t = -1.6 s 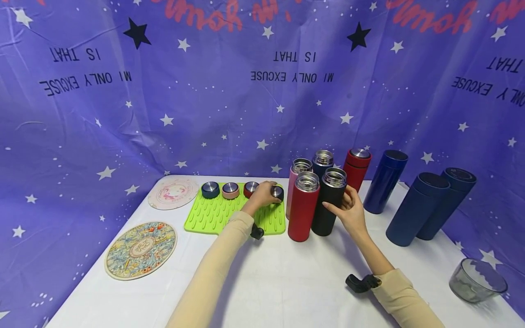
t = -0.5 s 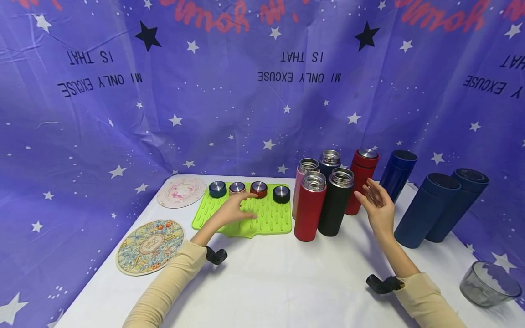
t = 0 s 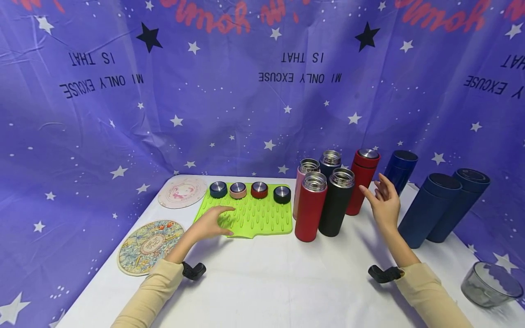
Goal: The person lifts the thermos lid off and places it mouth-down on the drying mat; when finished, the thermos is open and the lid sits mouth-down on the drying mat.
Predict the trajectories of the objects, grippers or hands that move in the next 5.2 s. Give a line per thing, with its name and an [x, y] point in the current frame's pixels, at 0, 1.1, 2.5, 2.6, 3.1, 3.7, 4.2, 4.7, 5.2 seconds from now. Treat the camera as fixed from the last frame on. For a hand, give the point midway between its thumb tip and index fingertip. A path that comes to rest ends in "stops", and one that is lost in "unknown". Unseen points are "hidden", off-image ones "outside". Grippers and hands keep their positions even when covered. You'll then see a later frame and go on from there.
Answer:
red thermos body: [361, 183] [361, 185] [368, 211] [365, 212] [341, 219] [307, 224] [305, 228] [309, 231] [314, 234]
red thermos lid: [367, 156] [368, 157] [378, 173] [375, 174] [343, 181] [287, 200] [274, 216] stops
left hand: [233, 222] [228, 227] [235, 207] [239, 203] [264, 194] [278, 203] [279, 219] stops
right hand: [371, 181] [365, 178] [377, 199] [374, 200] [346, 207] [305, 219] [296, 226] [299, 227] [301, 230]

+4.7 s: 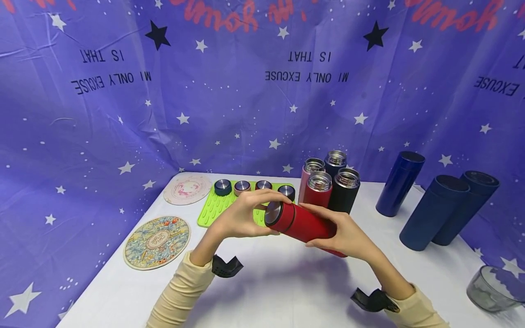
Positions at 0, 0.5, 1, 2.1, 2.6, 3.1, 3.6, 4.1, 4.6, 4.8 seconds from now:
red thermos body: [315, 230] [319, 233] [319, 228] [320, 227] [323, 223] [320, 225] [323, 221] [321, 221] [323, 221] [323, 228]
red thermos lid: [279, 216] [279, 217] [280, 213] [280, 213] [282, 208] [282, 211] [282, 205] [281, 208] [282, 206] [282, 213]
left hand: [282, 219] [282, 221] [283, 217] [281, 217] [284, 209] [283, 214] [283, 206] [280, 209] [281, 207] [282, 215]

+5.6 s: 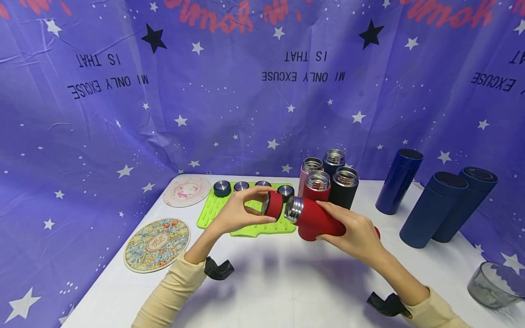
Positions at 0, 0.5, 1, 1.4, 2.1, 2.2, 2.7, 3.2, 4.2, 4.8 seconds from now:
red thermos body: [328, 222] [326, 222] [346, 225] [360, 217] [375, 205] [378, 203] [378, 192] [366, 181] [355, 169] [356, 168]
red thermos lid: [272, 205] [269, 207] [244, 202] [231, 200] [218, 198] [217, 199] stops
left hand: [273, 206] [268, 207] [246, 203] [233, 202] [219, 198] [219, 198] [218, 201] [214, 198] [221, 203] [224, 213]
right hand: [318, 222] [323, 223] [344, 217] [362, 208] [382, 195] [385, 193] [387, 181] [371, 173] [359, 169] [363, 173]

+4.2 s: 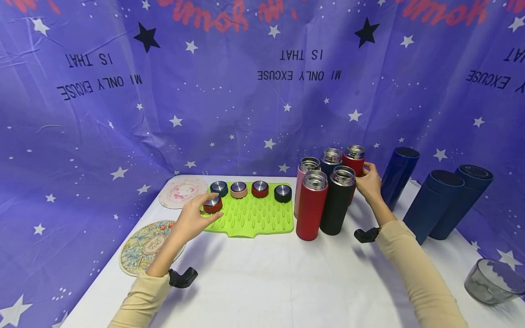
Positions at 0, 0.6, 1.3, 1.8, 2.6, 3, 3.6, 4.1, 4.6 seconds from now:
matte blue thermos body: [427, 210] [427, 210] [427, 210] [427, 210] [429, 213] [429, 213] [424, 214] [390, 221] [328, 224]
matte blue thermos lid: [445, 181] [445, 181] [445, 181] [445, 181] [446, 181] [445, 182] [444, 178] [398, 180] [322, 185]
left hand: [218, 205] [221, 214] [225, 229] [225, 228] [225, 228] [226, 228] [231, 215] [239, 200] [263, 195]
right hand: [356, 168] [360, 172] [383, 185] [432, 196] [444, 202] [436, 201] [433, 201] [391, 207] [326, 210]

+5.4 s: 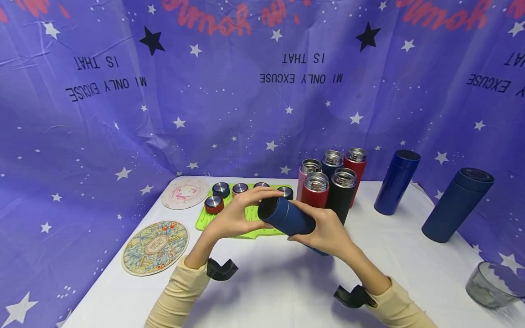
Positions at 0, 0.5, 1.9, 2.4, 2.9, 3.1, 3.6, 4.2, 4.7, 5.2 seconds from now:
matte blue thermos body: [302, 224] [303, 221] [310, 219] [312, 220] [311, 219] [311, 220] [313, 224] [315, 229] [312, 222] [313, 219]

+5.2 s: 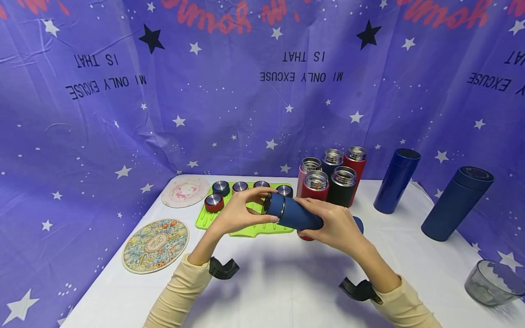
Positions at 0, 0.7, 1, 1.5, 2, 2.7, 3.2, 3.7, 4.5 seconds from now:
matte blue thermos body: [313, 218] [312, 219] [311, 222] [309, 220] [312, 222] [330, 221] [352, 219] [374, 209] [374, 194]
matte blue thermos lid: [275, 206] [274, 208] [273, 212] [271, 208] [262, 198] [252, 202] [241, 200] [238, 201] [239, 204]
left hand: [275, 206] [273, 204] [276, 214] [272, 208] [263, 200] [253, 203] [243, 200] stops
right hand: [296, 218] [295, 219] [297, 222] [294, 221] [301, 221] [324, 212] [353, 206] [381, 195] [379, 183]

